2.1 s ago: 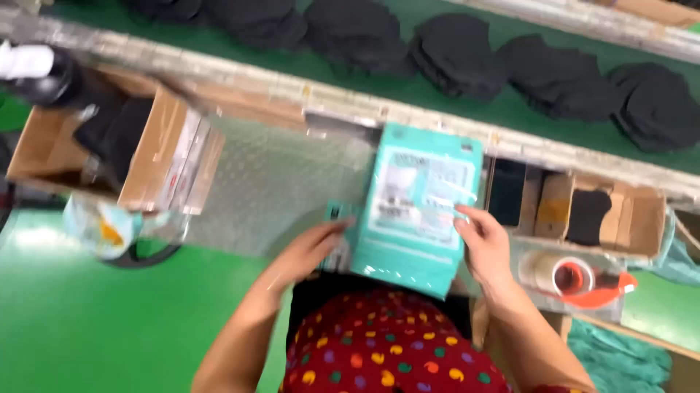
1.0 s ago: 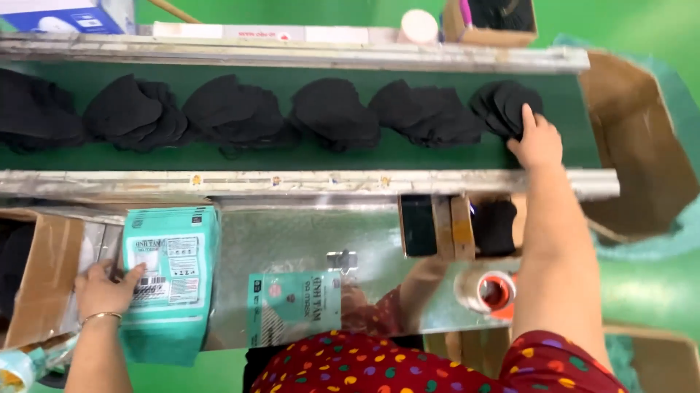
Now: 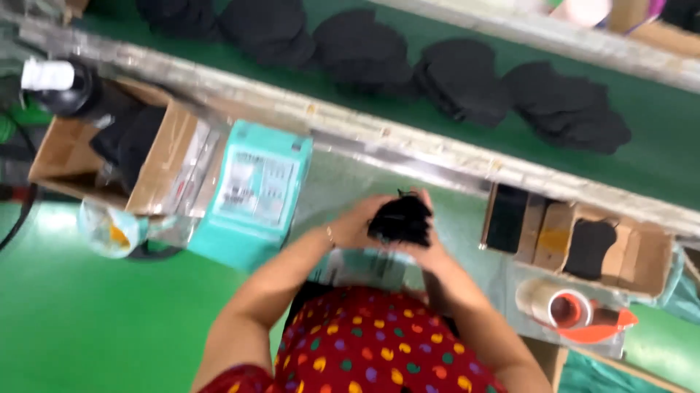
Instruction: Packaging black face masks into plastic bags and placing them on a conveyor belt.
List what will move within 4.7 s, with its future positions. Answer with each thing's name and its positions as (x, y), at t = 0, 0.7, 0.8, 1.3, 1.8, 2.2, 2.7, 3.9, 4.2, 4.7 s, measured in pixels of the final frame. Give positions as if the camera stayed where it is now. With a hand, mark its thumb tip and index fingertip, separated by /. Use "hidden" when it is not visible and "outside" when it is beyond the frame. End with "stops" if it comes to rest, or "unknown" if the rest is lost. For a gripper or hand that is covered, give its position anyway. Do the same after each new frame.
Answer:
stack of black face masks: (400, 221) (417, 222) (417, 204) (413, 212) (383, 235) (394, 245) (659, 140) hidden hidden hidden
stack of black face masks: (567, 106) (567, 106) (567, 106) (567, 106) (567, 106) (567, 106) hidden (409, 215) stops
teal plastic bag: hidden (306, 185) (345, 184) (372, 238) (379, 232) (380, 246) (646, 146) hidden hidden hidden
left hand: (386, 247)/(398, 200) (331, 194)/(336, 186) (353, 213)/(361, 206) (373, 199)/(370, 201) (390, 209)/(384, 204) (398, 228)/(391, 223) (382, 203)/(381, 172) (379, 240)/(387, 185) (378, 221)/(381, 185) (288, 148)/(280, 140)
right hand: (388, 248)/(421, 193) (422, 228)/(413, 210) (400, 229)/(405, 210) (407, 235)/(405, 223) (401, 241)/(405, 233) (403, 233)/(401, 221) (618, 180)/(607, 182) (399, 251)/(426, 200) (390, 244)/(390, 221) (407, 240)/(405, 229)

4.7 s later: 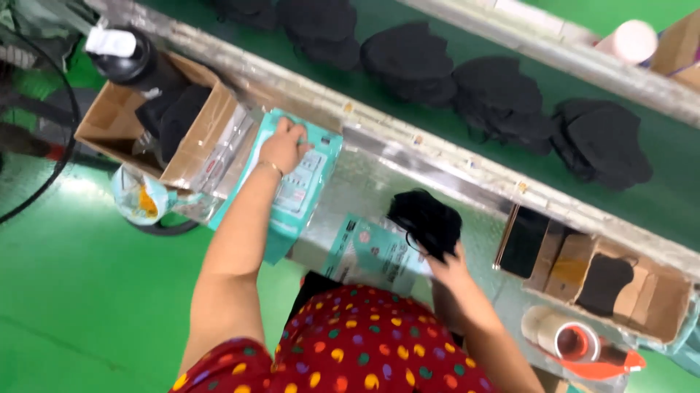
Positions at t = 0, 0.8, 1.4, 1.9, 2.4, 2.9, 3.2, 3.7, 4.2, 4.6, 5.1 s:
stack of black face masks: (427, 222) (443, 222) (418, 221) (393, 255) (406, 249) (418, 241) outside hidden hidden hidden hidden
stack of black face masks: (602, 142) (602, 142) (602, 142) (602, 142) (602, 142) (602, 142) (602, 142) outside (437, 223) (430, 222) (418, 233)
teal plastic bag: (290, 175) (372, 191) (377, 241) (386, 247) (399, 249) (417, 247) outside hidden hidden hidden hidden
left hand: (310, 145)/(303, 136) (382, 210)/(387, 209) (392, 195)/(388, 193) (424, 223)/(420, 220) (418, 231)/(413, 226) (416, 224)/(417, 215) (389, 209)/(394, 186) (380, 221)/(388, 203) (406, 221)/(418, 182) (401, 229)/(413, 185) (397, 228)/(410, 195)
right hand: (419, 248)/(418, 237) (421, 237)/(424, 219) (416, 235)/(414, 232) (391, 253)/(398, 250) (419, 235)/(419, 228) (453, 234)/(453, 230) outside outside (431, 248)/(462, 206) (415, 231)/(423, 215) (406, 242)/(427, 217)

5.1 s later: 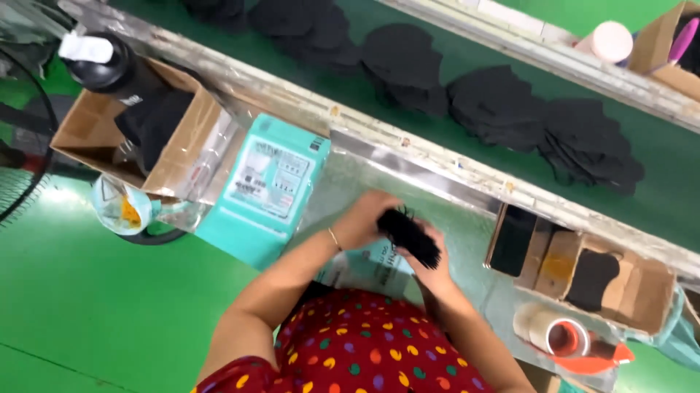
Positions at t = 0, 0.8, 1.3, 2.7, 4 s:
stack of black face masks: (409, 237) (419, 221) (418, 218) (388, 238) hidden
stack of black face masks: (593, 144) (593, 144) (593, 144) (593, 144) (652, 168)
teal plastic bag: hidden (315, 181) (376, 226) (388, 238) hidden
left hand: (388, 232)/(400, 199) (339, 187)/(337, 181) (393, 218)/(398, 192) (409, 217)/(405, 212) (370, 146)/(375, 140)
right hand: (398, 246)/(418, 221) (403, 238)/(406, 221) (401, 234)/(404, 220) (411, 224)/(415, 208) (653, 162)/(651, 151)

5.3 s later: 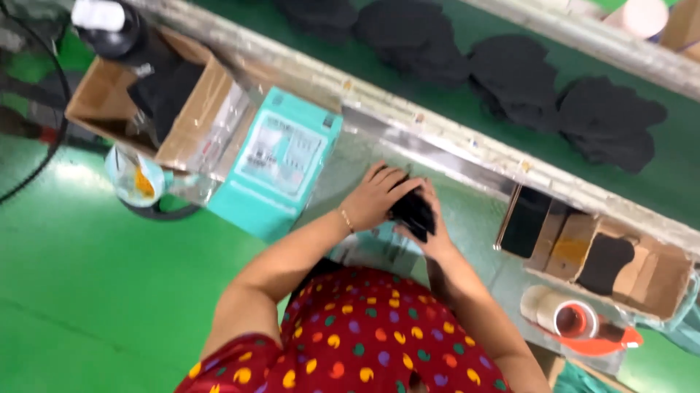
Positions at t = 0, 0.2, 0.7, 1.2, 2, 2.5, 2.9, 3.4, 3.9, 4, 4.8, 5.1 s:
stack of black face masks: (413, 210) (422, 222) (423, 228) (424, 216) (449, 193) (419, 203) (387, 225) (398, 229) outside outside hidden hidden
stack of black face masks: (610, 120) (610, 120) (610, 120) (610, 120) (610, 120) (610, 120) (610, 120) (610, 120) (610, 120) (603, 128) (416, 201) (413, 206)
teal plastic bag: hidden hidden hidden hidden (378, 163) (383, 214) (387, 219) (398, 230) outside outside outside hidden
left hand: (393, 214)/(414, 180) (396, 211)/(424, 199) (382, 226)/(419, 216) (339, 157)/(347, 145) (387, 210)/(399, 205) (400, 184)/(396, 184) (415, 196)/(407, 190) (422, 202)/(416, 196) (401, 202)/(404, 187) (401, 204)/(405, 190) (394, 218)/(405, 164) (383, 202)/(399, 173)
right hand: (397, 233)/(420, 195) (413, 215)/(418, 191) (417, 220)/(416, 208) (428, 212)/(420, 194) (428, 196)/(430, 184) (424, 225)/(421, 216) (419, 235)/(421, 224) (440, 220)/(439, 218) (609, 136)/(659, 130) (575, 145)/(647, 126) (408, 235)/(461, 179) (406, 222)/(412, 187)

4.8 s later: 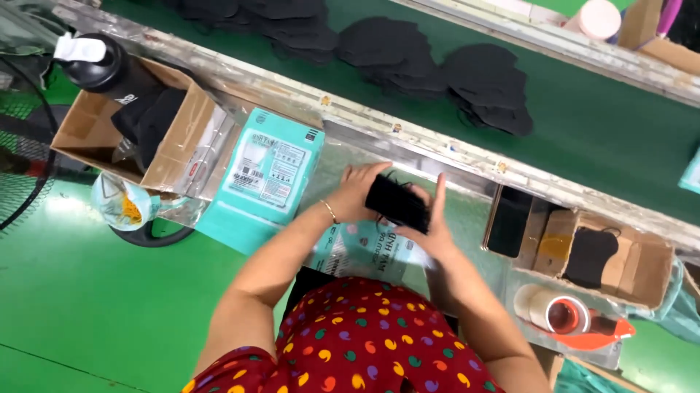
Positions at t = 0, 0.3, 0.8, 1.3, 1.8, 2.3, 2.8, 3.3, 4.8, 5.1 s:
stack of black face masks: (398, 203) (398, 208) (410, 203) (425, 193) (417, 198) (375, 218) (384, 235) (401, 213) hidden hidden
stack of black face masks: (487, 87) (487, 87) (487, 87) (487, 87) (487, 87) (487, 87) (487, 87) (487, 87) (388, 201) (399, 219)
teal plastic bag: hidden hidden (273, 172) (353, 173) (372, 217) (376, 218) (381, 235) (402, 217) hidden hidden
left hand: (384, 220)/(391, 166) (372, 205)/(386, 175) (292, 140)/(285, 129) (359, 217)/(373, 207) (376, 180)/(372, 178) (390, 190)/(389, 186) (401, 210)/(399, 205) (394, 189)/(393, 184) (376, 221)/(377, 164) (374, 223)/(387, 182)
right hand: (398, 236)/(447, 178) (396, 223)/(400, 189) (408, 221)/(409, 200) (410, 215)/(416, 202) (418, 212)/(415, 201) (405, 228)/(405, 217) (405, 220)/(403, 210) (445, 216)/(443, 214) (378, 232)/(406, 181) (393, 216)/(400, 191)

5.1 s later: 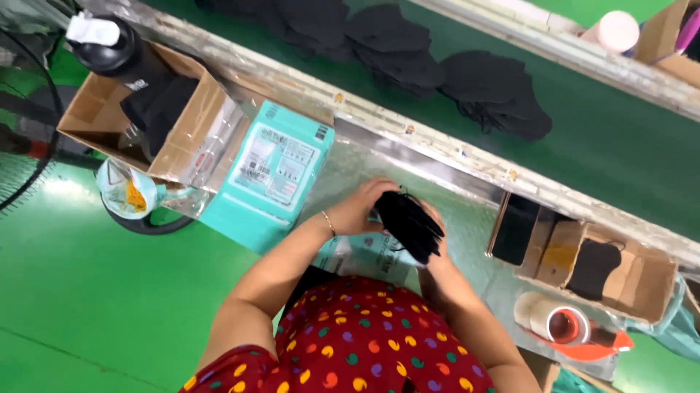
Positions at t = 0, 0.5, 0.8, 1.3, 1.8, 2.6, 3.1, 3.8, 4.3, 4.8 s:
stack of black face masks: (410, 226) (413, 224) (419, 212) (432, 208) (390, 214) (394, 237) outside hidden hidden hidden
stack of black face masks: (498, 94) (498, 94) (498, 94) (498, 94) (498, 94) (498, 94) (498, 94) (433, 223) (416, 204) (401, 239)
teal plastic bag: hidden hidden (280, 169) (347, 200) (373, 228) (396, 238) outside hidden hidden hidden
left hand: (382, 228)/(397, 188) (323, 158)/(329, 147) (302, 144)/(293, 140) (372, 219)/(381, 216) (395, 194)/(393, 196) (413, 213)/(405, 208) (385, 204)/(388, 193) (399, 207)/(418, 196) (391, 230)/(396, 165) (378, 222)/(394, 198)
right hand: (401, 222)/(409, 197) (408, 217)/(407, 200) (407, 223)/(408, 208) (409, 204)/(408, 200) (404, 235)/(405, 232) (423, 228)/(427, 226) (588, 164)/(611, 144) (438, 243)/(437, 212) (405, 232)/(433, 196) (419, 225)/(410, 206)

